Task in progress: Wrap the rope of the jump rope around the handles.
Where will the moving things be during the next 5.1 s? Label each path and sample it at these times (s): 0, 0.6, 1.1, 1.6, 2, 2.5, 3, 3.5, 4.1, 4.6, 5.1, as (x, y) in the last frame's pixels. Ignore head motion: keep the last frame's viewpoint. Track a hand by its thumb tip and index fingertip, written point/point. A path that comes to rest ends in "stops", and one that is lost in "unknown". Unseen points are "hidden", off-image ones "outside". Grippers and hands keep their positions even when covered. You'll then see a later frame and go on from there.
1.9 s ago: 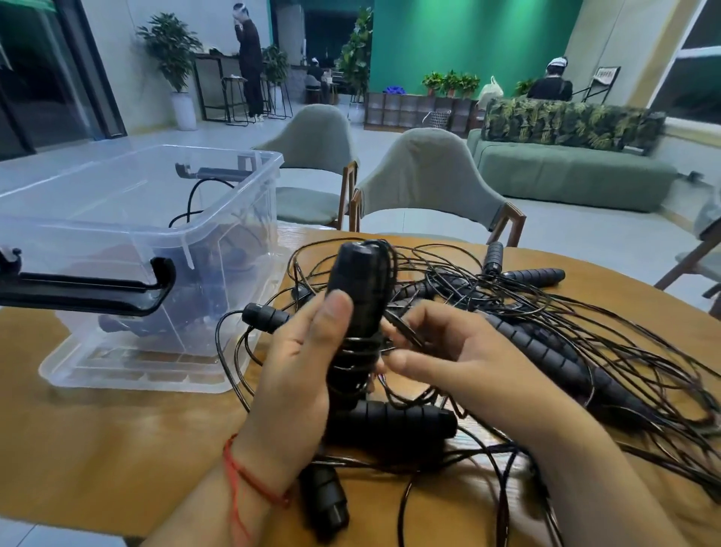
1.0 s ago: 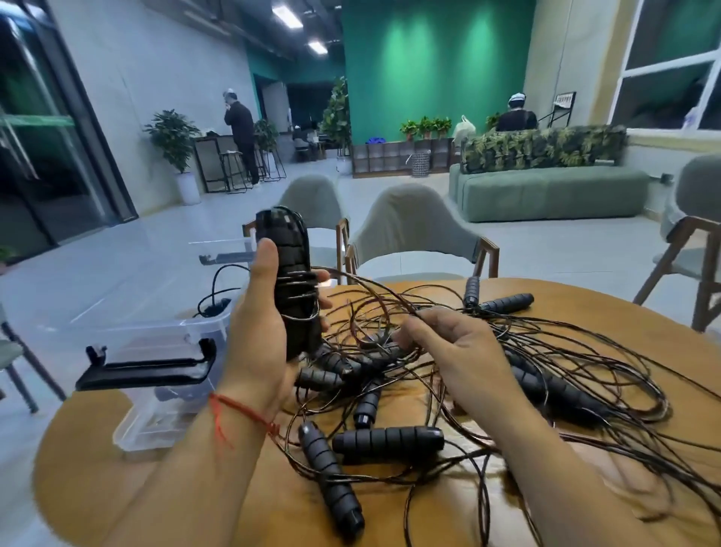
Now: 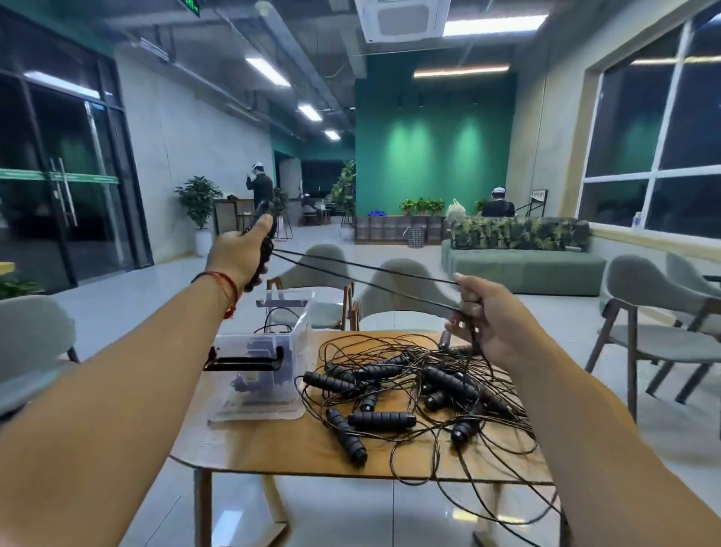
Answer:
black jump rope with cord wound around its handles: (259, 246) (224, 284) (221, 297) (316, 271) (360, 256) (366, 244) (380, 362) (392, 399) (357, 370) (362, 367) (366, 367)
left hand: (267, 213)/(266, 248) (245, 280)/(215, 294) (237, 299)/(203, 303) (330, 286)/(313, 274) (375, 268)/(361, 260) (387, 258)/(361, 246) (373, 344)/(373, 357) (408, 422)/(393, 372) (356, 355)/(361, 364) (355, 370)/(365, 356) (376, 370)/(365, 357)
right hand: (454, 279)/(469, 298) (492, 316)/(500, 328) (491, 352)/(499, 352) (493, 352)/(482, 336) (438, 314)/(429, 294) (394, 283)/(381, 295) (381, 349)/(387, 355) (388, 365)/(397, 375) (383, 377)/(377, 378) (380, 368)/(371, 372) (382, 375)/(378, 372)

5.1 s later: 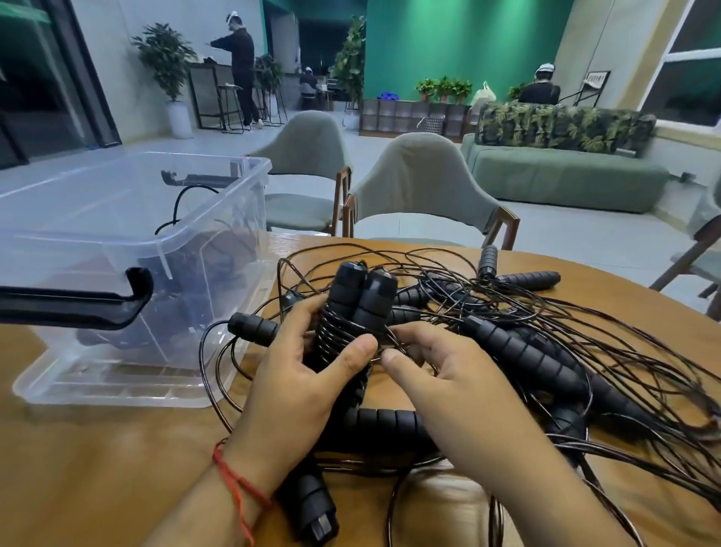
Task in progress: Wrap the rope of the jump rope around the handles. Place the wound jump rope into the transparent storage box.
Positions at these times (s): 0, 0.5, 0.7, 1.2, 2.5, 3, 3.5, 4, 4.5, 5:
black jump rope with cord wound around its handles: (350, 327) (364, 345) (378, 365) (398, 403) (330, 323) (358, 332) (322, 316) (358, 317) (303, 298) (113, 119)
left hand: (373, 337)/(350, 301) (389, 370)/(363, 294) (403, 397)/(381, 307) (437, 448)/(414, 366) (330, 322)/(331, 287) (349, 353)/(332, 287) (354, 324)/(306, 305) (339, 321)/(320, 312) (298, 314)/(301, 271) outside
right hand: (386, 348)/(376, 341) (406, 362)/(412, 371) (421, 385)/(414, 380) (416, 401)/(438, 367) (360, 356)/(325, 320) (398, 311)/(357, 333) (333, 362)/(352, 290) (342, 364)/(375, 279) (288, 345)/(293, 281) (36, 94)/(41, 80)

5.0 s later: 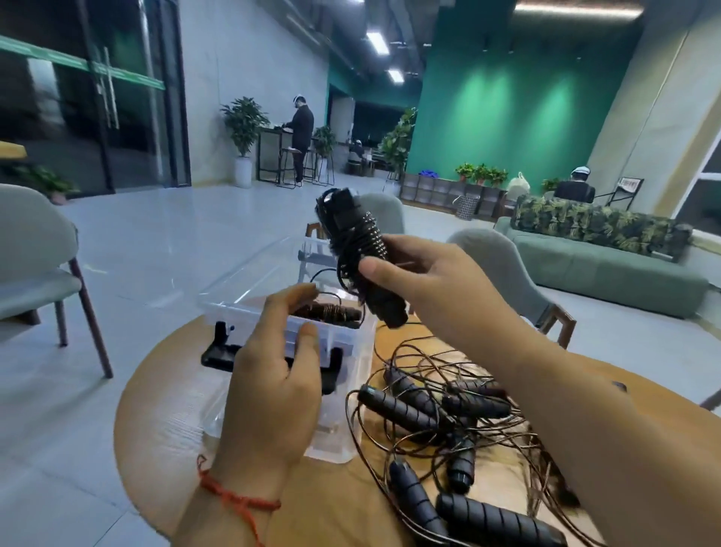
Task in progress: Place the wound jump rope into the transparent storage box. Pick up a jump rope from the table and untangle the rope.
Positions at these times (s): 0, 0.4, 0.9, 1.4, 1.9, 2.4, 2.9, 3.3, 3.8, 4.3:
black jump rope with cord wound around its handles: (360, 256) (302, 305) (307, 323) (309, 326) (311, 320) (326, 326) stops
black jump rope with ribbed foam handles and loose cord: (615, 467) (615, 467) (615, 467) (615, 467) (615, 467) (615, 467) (615, 467) (615, 467) (626, 444) (600, 465)
left hand: (310, 322)/(324, 285) (235, 347)/(261, 289) (236, 343)/(257, 294) (280, 345)/(267, 306) (277, 346)/(269, 306) (347, 363)/(355, 319) (459, 410)/(479, 390) (532, 477)/(530, 449) (571, 508)/(524, 507) (481, 427)/(481, 379)
right hand: (367, 261)/(359, 248) (288, 301)/(301, 301) (305, 328)/(309, 334) (314, 333)/(311, 338) (314, 326)/(319, 331) (363, 299)/(367, 299) (568, 390)/(551, 382) (622, 461)/(619, 427) (611, 448)/(613, 432) (570, 451)/(575, 431)

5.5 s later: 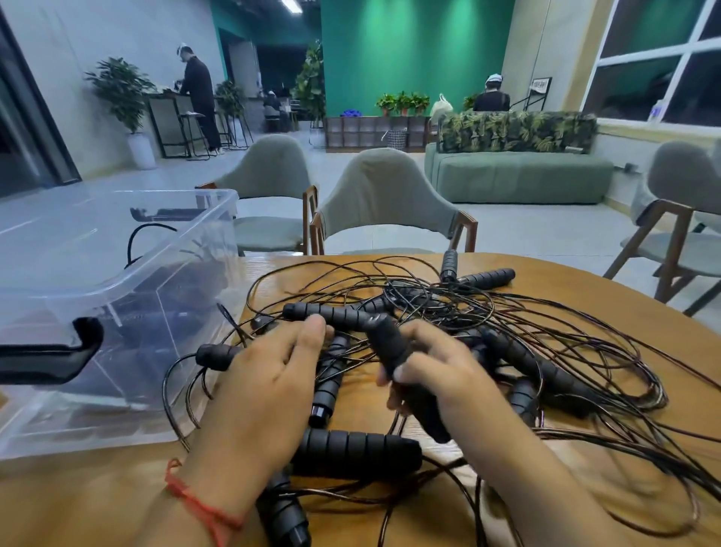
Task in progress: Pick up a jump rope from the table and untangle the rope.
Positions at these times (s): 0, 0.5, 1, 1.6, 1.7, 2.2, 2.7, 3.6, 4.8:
black jump rope with ribbed foam handles and loose cord: (408, 378) (345, 375) (365, 383) (335, 353) (338, 345) (338, 350) (338, 365) (341, 324) (335, 305)
left hand: (314, 314)/(334, 332) (256, 294)/(295, 327) (351, 381)/(329, 419) (270, 349)/(309, 331) (294, 365)/(326, 323) (251, 316)/(273, 345) (242, 361)/(269, 356) (262, 307)/(281, 327) (257, 299)/(275, 305)
right hand: (398, 370)/(382, 355) (387, 361)/(387, 365) (370, 339)/(352, 315) (376, 369)/(343, 379) (375, 357)/(348, 371) (424, 338)/(424, 325) (431, 308)/(429, 300) (456, 270)/(452, 257) (416, 286)/(409, 268)

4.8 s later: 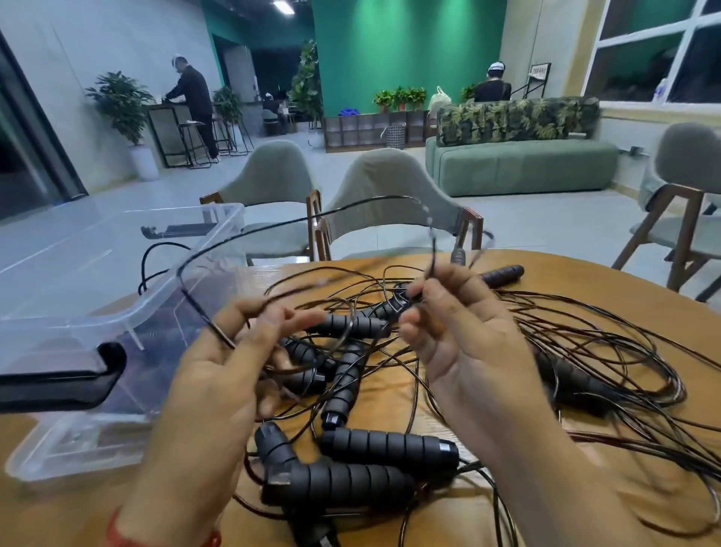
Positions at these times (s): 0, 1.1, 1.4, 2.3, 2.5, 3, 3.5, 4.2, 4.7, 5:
black jump rope with ribbed foam handles and loose cord: (349, 321) (334, 345) (346, 363) (327, 363) (343, 360) (349, 358) (335, 357) (361, 335) (335, 379) (332, 458)
left hand: (273, 320)/(290, 323) (218, 321)/(250, 332) (211, 316)/(235, 317) (210, 304)/(249, 361) (219, 293)/(245, 367) (255, 311)/(258, 370) (332, 351)/(356, 350) (282, 327)/(295, 362) (223, 311)/(257, 317) (243, 306)/(281, 310)
right hand: (428, 298)/(420, 279) (366, 374)/(353, 328) (494, 312)/(468, 306) (392, 335)/(384, 338) (464, 339)/(460, 338) (459, 324)/(452, 323) (366, 352)/(350, 337) (403, 315)/(389, 291) (319, 399)/(336, 390) (304, 496)/(318, 445)

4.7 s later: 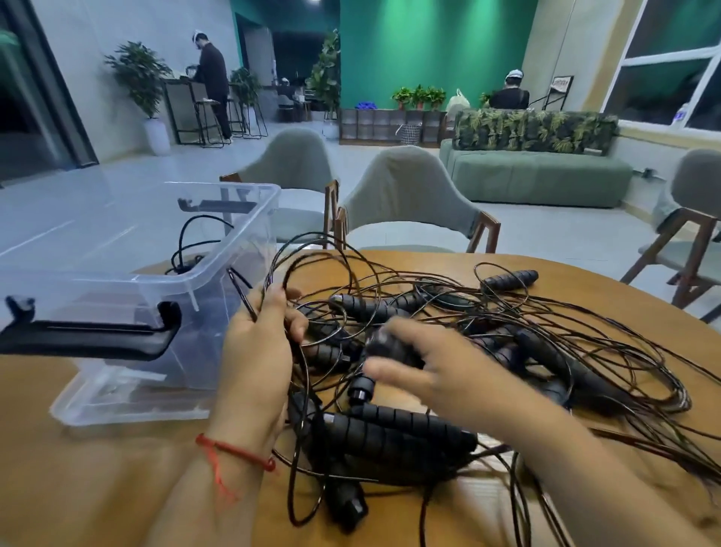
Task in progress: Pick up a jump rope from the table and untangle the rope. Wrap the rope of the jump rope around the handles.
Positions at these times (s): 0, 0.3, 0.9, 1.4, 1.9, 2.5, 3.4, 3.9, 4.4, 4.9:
black jump rope with ribbed foam handles and loose cord: (377, 355) (368, 427) (460, 347) (437, 372) (436, 394) (476, 390) (441, 363) (440, 365) (442, 358) (445, 353)
left hand: (275, 282)/(307, 291) (295, 280)/(328, 287) (377, 155)/(366, 198) (455, 209)/(462, 226) (413, 195)/(412, 207) (400, 113)/(405, 118) (427, 377)/(421, 346) (417, 385)/(423, 350) (414, 379)/(420, 345) (477, 425)/(429, 323)
right hand: (365, 370)/(376, 365) (341, 458)/(352, 416) (447, 302)/(442, 306) (415, 329)/(413, 325) (462, 409)/(430, 389) (474, 353)/(459, 347) (437, 313)/(418, 316) (443, 309)/(414, 319) (448, 301)/(415, 313) (456, 293)/(427, 300)

